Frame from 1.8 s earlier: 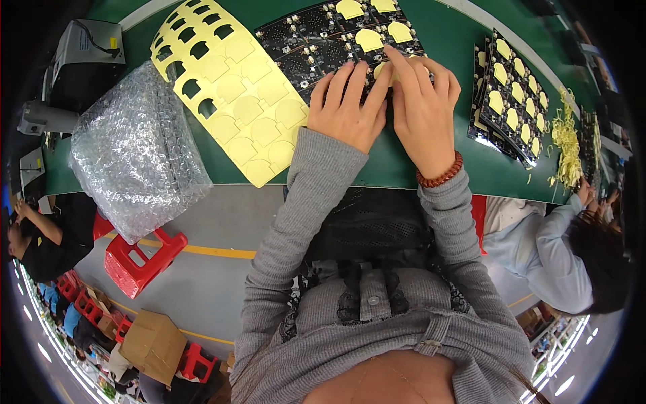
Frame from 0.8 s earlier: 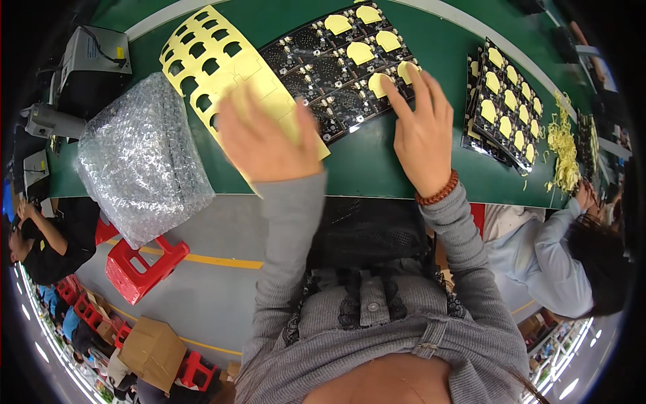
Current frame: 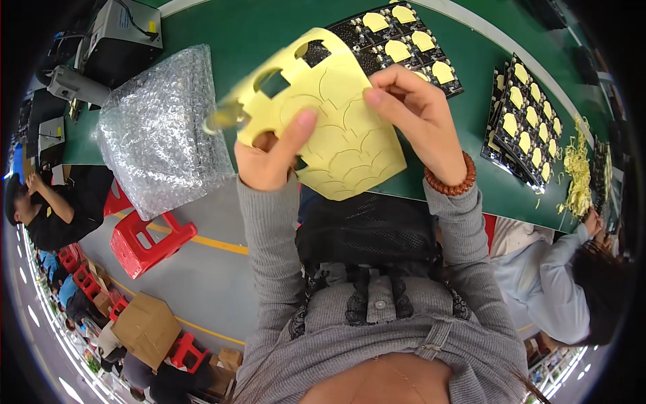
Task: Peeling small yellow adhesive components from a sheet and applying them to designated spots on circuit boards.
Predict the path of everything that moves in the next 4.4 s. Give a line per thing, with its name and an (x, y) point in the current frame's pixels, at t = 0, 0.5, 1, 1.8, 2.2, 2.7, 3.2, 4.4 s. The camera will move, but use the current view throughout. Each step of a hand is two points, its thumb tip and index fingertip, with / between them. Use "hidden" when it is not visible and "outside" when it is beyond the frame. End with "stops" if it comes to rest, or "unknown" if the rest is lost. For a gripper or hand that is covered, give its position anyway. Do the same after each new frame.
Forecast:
yellow die-cut adhesive sheet: (318, 109) (342, 117) (340, 113) (276, 61) stops
small yellow adhesive pad: (306, 104) (322, 110) (336, 116) (354, 31) (351, 37) (351, 37) (353, 39) (380, 11)
small yellow adhesive pad: (309, 102) (329, 122) (352, 147) hidden hidden hidden hidden (313, 36)
small yellow adhesive pad: (343, 86) hidden hidden hidden hidden hidden hidden (341, 8)
left hand: (323, 123)/(292, 82) (311, 107)/(322, 94) (297, 91)/(306, 91) (316, 10)/(306, 6) (333, 23)/(320, 19) (335, 31)/(323, 27) (336, 32)/(323, 27) (202, 400)/(76, 374)
right hand: (371, 89)/(361, 84) (359, 97)/(355, 97) (361, 135)/(403, 88) (351, 31)/(369, 6) (349, 35)/(365, 9) stops

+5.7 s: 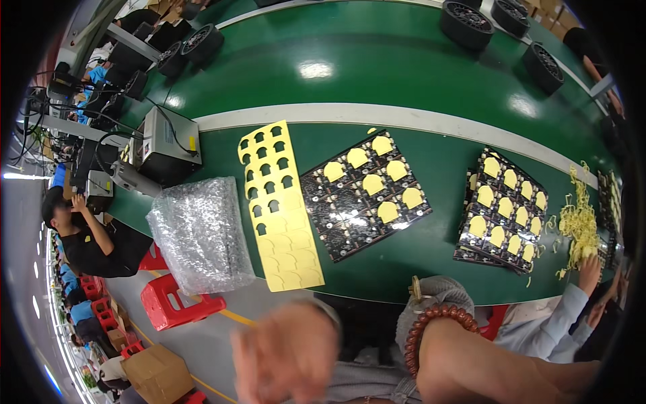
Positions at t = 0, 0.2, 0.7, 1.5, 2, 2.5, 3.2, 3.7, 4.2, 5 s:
yellow die-cut adhesive sheet: (277, 202) (277, 202) (271, 189) (303, 74) (344, 76) (346, 85) (307, 146) (288, 181) stops
small yellow adhesive pad: (277, 222) (277, 222) (267, 210) (292, 62) (342, 78) (348, 74) (354, 137) (368, 191) (359, 188) (362, 190)
small yellow adhesive pad: (293, 200) (293, 200) (279, 188) outside (403, 28) (389, 26) (323, 109) hidden hidden hidden
small yellow adhesive pad: (297, 218) (297, 218) (285, 206) (341, 41) hidden hidden (324, 132) hidden hidden hidden
left hand: (304, 384)/(250, 375) (280, 235)/(241, 227) (282, 221)/(263, 216) (299, 78)/(289, 52) (336, 73)/(335, 50) (312, 44)/(326, 37) (294, 107)/(292, 103) (357, 171)/(348, 146) (357, 168)/(341, 146) (359, 168)/(343, 147)
right hand: outside/(521, 391) (411, 392)/(508, 393) (359, 360)/(444, 372) (349, 71)/(370, 43) (379, 45)/(371, 30) (363, 57)/(383, 32) (355, 144)/(398, 104) (370, 193)/(392, 172) (362, 189)/(379, 167) (364, 193)/(384, 169)

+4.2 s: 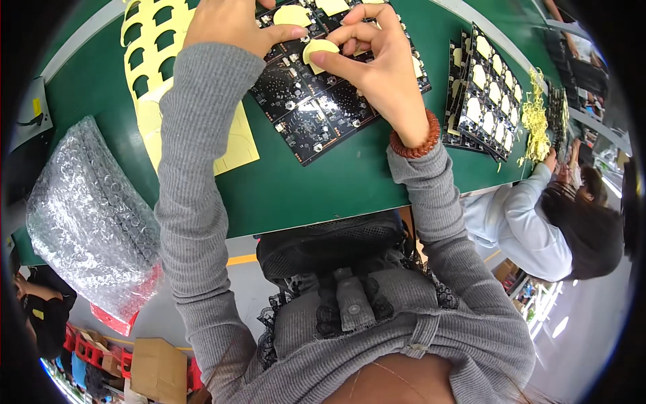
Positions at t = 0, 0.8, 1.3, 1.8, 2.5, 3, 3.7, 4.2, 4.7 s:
yellow die-cut adhesive sheet: (172, 81) (172, 81) (172, 81) (170, 68) (333, 58) (340, 68) (335, 64) (328, 72) (224, 63)
small yellow adhesive pad: hidden hidden hidden (180, 30) (349, 39) (352, 57) (355, 35) (352, 41) (378, 77)
small yellow adhesive pad: hidden hidden hidden (189, 57) (349, 79) (353, 95) (352, 72) (347, 81) (243, 68)
left hand: (292, 30)/(262, 2) (292, 32)/(263, 6) (291, 30)/(263, 7) (156, 20)/(113, 39) (364, 17)/outside (359, 45)/(347, 15) (346, 11)/(325, 9) (345, 3)/(341, 18) (231, 13)/outside
right hand: (313, 57)/(342, 23) (314, 64)/(345, 28) (320, 67)/(336, 42) (327, 68)/(324, 56) (376, 29)/(365, 30) (388, 24)/(372, 30) (374, 35)/(412, 12) (369, 48)/(425, 20) (392, 84)/(426, 57)

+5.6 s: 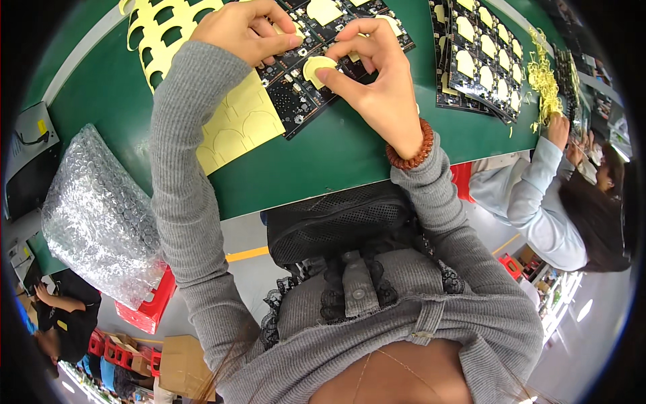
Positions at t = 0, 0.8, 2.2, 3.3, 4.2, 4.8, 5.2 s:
yellow die-cut adhesive sheet: (197, 76) (197, 76) (197, 76) (254, 17) (261, 15) outside outside
left hand: (292, 42)/(282, 35) (301, 52)/(287, 37) (316, 61)/(318, 18) outside outside outside outside
right hand: (326, 74)/(345, 39) (327, 75)/(336, 50) (336, 67)/(335, 58) outside outside outside outside

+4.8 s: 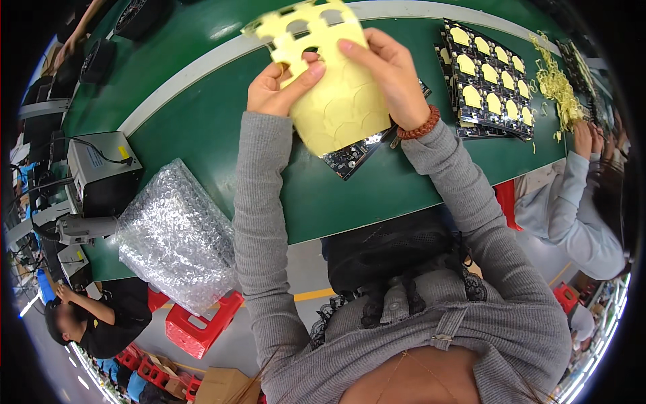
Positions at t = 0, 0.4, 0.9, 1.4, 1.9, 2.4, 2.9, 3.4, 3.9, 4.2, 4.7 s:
yellow die-cut adhesive sheet: (325, 76) (334, 65) (326, 72) (301, 71) (282, 53) stops
small yellow adhesive pad: (321, 69) (319, 68) (318, 68) (337, 58) (329, 56) (320, 59) (325, 56) (325, 57) (327, 65) hidden hidden
left hand: (318, 68)/(309, 58) (292, 64)/(299, 49) (291, 55)/(298, 54) (260, 60)/(265, 62) (125, 85)/(111, 79) unknown
right hand: (349, 43)/(341, 39) (346, 45)/(348, 30) (328, 68)/(346, 36) (335, 66)/(356, 39) (323, 81)/(336, 57) (307, 88)/(315, 69) (309, 89)/(314, 73) (310, 86)/(315, 74) (314, 85)/(320, 72) (313, 98)/(316, 84) (319, 87)/(323, 74)

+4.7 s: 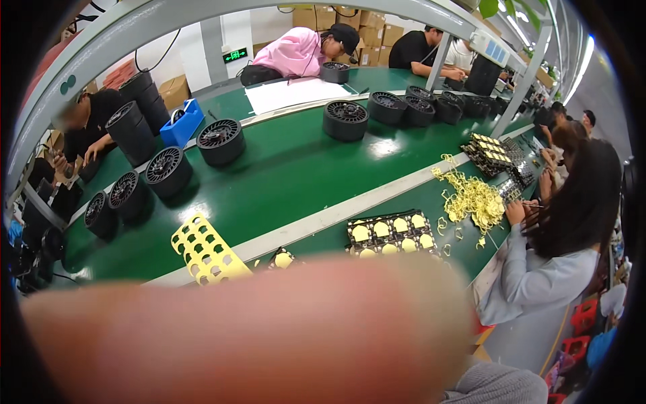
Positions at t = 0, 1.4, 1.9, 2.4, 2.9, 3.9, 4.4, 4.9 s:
yellow die-cut adhesive sheet: (212, 261) (212, 261) (225, 284) (209, 282) (186, 286) (214, 316) stops
small yellow adhesive pad: hidden (262, 290) (270, 284) (271, 278) (274, 278) (267, 297) (259, 306) (259, 305)
left hand: (39, 299)/(24, 242) (172, 337)/(142, 262) (221, 278)/(218, 266) (214, 298)/(205, 276) (236, 295)/(229, 278) (239, 291)/(234, 287) (250, 305)/(244, 300) (244, 304)/(242, 303)
right hand: (264, 307)/(265, 299) (258, 311)/(259, 300) (271, 288)/(281, 270) (274, 281)/(288, 261) (276, 283)/(287, 266) (269, 302)/(270, 280) (262, 309)/(260, 288) (261, 309)/(260, 286)

